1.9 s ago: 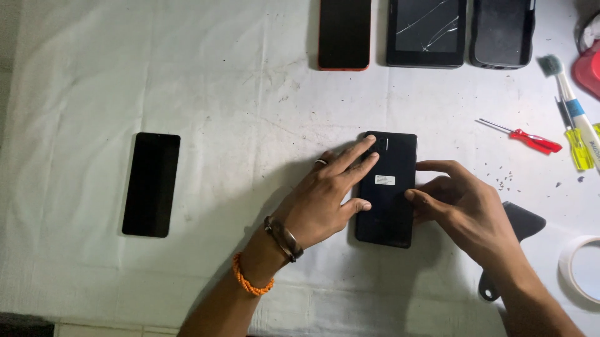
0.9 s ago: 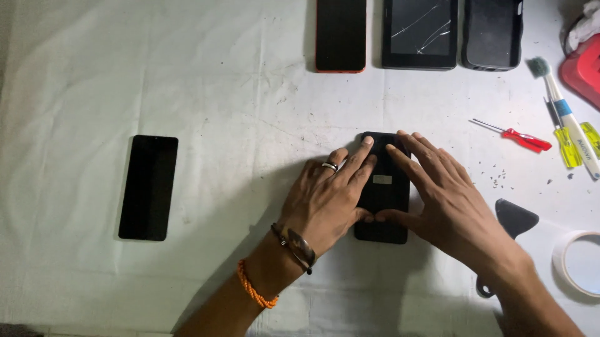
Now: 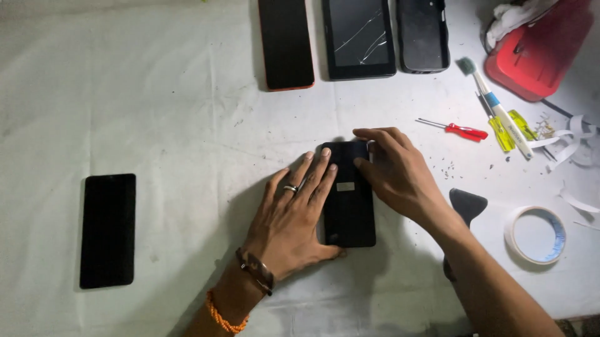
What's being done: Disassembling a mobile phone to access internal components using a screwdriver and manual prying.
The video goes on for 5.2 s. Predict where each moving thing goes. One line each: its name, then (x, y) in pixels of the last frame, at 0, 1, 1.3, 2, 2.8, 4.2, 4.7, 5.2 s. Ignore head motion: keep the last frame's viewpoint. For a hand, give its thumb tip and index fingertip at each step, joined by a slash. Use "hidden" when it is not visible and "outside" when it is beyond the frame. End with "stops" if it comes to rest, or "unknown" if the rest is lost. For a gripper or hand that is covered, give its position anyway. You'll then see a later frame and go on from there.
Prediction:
phone back cover, black outside and grey inside: (348, 195) (349, 196) (348, 178) (234, 192) stops
yellow-handled screwdriver: (496, 127) (496, 127) (496, 127) hidden hidden (522, 105) (534, 98) (448, 155)
red-handled screwdriver: (457, 130) (457, 130) (457, 130) (457, 130) (472, 120) (446, 114) stops
left hand: (348, 251)/(335, 164) (372, 254)/(365, 180) (338, 234)/(344, 197) (206, 217)/(197, 207) (367, 220)/(356, 163) (351, 193)/(345, 152) (351, 194)/(346, 152) (388, 210)/(378, 176)
right hand: (360, 162)/(356, 133) (377, 181)/(371, 137) (394, 154)/(385, 136) (482, 121)/(465, 113) (474, 129)/(472, 126) (540, 109)/(532, 106) (563, 97)/(553, 98) (488, 133)/(472, 141)

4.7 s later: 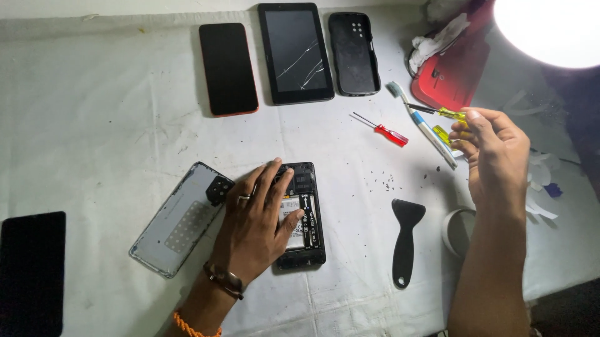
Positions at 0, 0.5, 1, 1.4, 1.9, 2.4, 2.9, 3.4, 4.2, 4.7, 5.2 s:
yellow-handled screwdriver: (451, 114) (382, 168) (345, 197) (410, 158) (392, 170) (388, 172) (390, 172) (367, 170) (348, 159) stops
left hand: (301, 211)/(292, 171) (329, 224)/(318, 192) (322, 222)/(321, 212) (288, 198)/(285, 171) (282, 197)/(283, 164) (281, 195)/(282, 163) (281, 195)/(281, 163) (279, 195)/(278, 166) stops
right hand: (471, 112)/(465, 113) (410, 146)/(400, 154) (362, 188)/(358, 181) (427, 142)/(426, 139) (393, 159)/(397, 156) (386, 164)/(390, 161) (389, 163)/(393, 161) (384, 160)/(380, 157) (362, 152)/(361, 148) stops

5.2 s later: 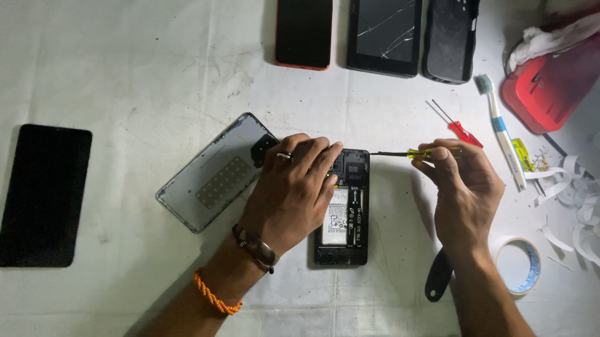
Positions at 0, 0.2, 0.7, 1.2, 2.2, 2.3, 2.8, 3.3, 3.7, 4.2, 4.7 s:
yellow-handled screwdriver: (416, 154) (416, 153) (417, 153) (406, 155) (400, 145) (400, 141) (396, 139) (400, 131) (402, 133) (405, 139) (403, 134)
left hand: (332, 177)/(341, 147) (333, 178)/(341, 146) (333, 178)/(342, 146) (338, 179)/(340, 147) (333, 179)/(339, 146) (333, 178)/(339, 146) (371, 167)/(374, 134) (392, 141)/(401, 136) (405, 146)/(400, 134) (407, 150)/(404, 137) (400, 145)/(400, 137)
right hand: (439, 150)/(436, 145) (439, 149)/(435, 144) (440, 149)/(438, 145) (416, 146)/(427, 146) (397, 123)/(418, 135) (390, 125)/(416, 136) (380, 112)/(418, 153) (400, 119)/(413, 110) (399, 118)/(423, 121) (392, 124)/(417, 122) (386, 127)/(418, 126)

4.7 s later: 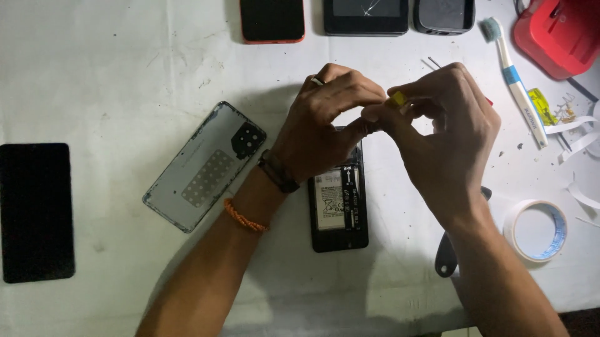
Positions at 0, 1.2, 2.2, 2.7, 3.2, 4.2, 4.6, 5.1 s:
right hand: (369, 100)/(403, 95) (381, 90)/(400, 86) (373, 93)/(403, 93) (376, 92)/(404, 89) (376, 92)/(395, 87) (375, 96)/(395, 86) (374, 94)/(401, 94) (375, 97)/(391, 89)

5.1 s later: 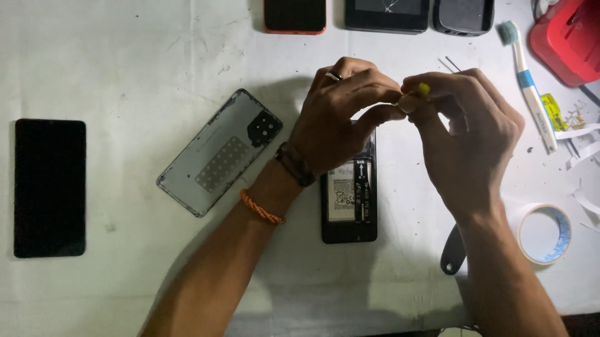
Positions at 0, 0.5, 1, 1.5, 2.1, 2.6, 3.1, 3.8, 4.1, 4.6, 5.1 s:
yellow-handled screwdriver: (410, 98) (522, 95) (502, 118) (495, 118) (447, 116) (373, 106) (372, 104) (371, 102) (370, 103) (369, 105) (361, 115)
left hand: (399, 107)/(402, 102) (384, 94)/(408, 67) (345, 90)/(390, 52) (343, 88)/(387, 56) (332, 66)/(365, 48) (324, 56)/(359, 46) (327, 58)/(359, 49) (326, 68)/(358, 50) (325, 65)/(358, 49) (326, 67)/(358, 49) (321, 52)/(358, 48)
right hand: (396, 90)/(413, 82) (549, 84)/(556, 83) (519, 95)/(536, 102) (506, 97)/(520, 103) (481, 87)/(487, 89) (388, 75)/(404, 79) (386, 74)/(404, 77) (383, 75)/(398, 78) (383, 75)/(397, 80) (377, 73)/(398, 86) (374, 90)/(391, 95)

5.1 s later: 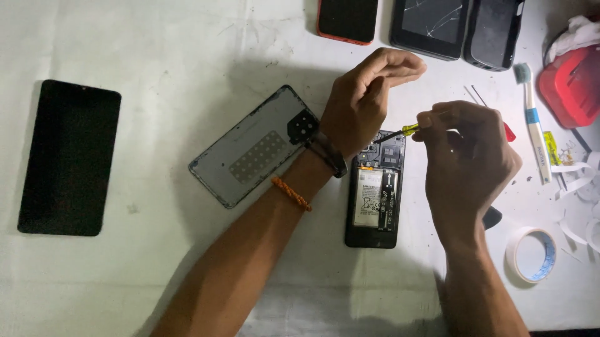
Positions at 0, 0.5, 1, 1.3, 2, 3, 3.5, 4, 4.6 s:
left hand: (391, 67)/(416, 68) (401, 72)/(422, 68) (414, 148)/(415, 120) (413, 134)/(407, 130) (415, 149)/(407, 125) (402, 139)/(406, 132) (399, 138)/(404, 132) (400, 138)/(404, 140) (396, 138)/(401, 137)
right hand: (426, 108)/(444, 116) (402, 122)/(434, 123) (399, 125)/(427, 128) (420, 123)/(432, 114) (409, 129)/(423, 125) (411, 125)/(421, 119) (409, 126)/(424, 122) (404, 128)/(419, 122) (405, 133)/(415, 119)

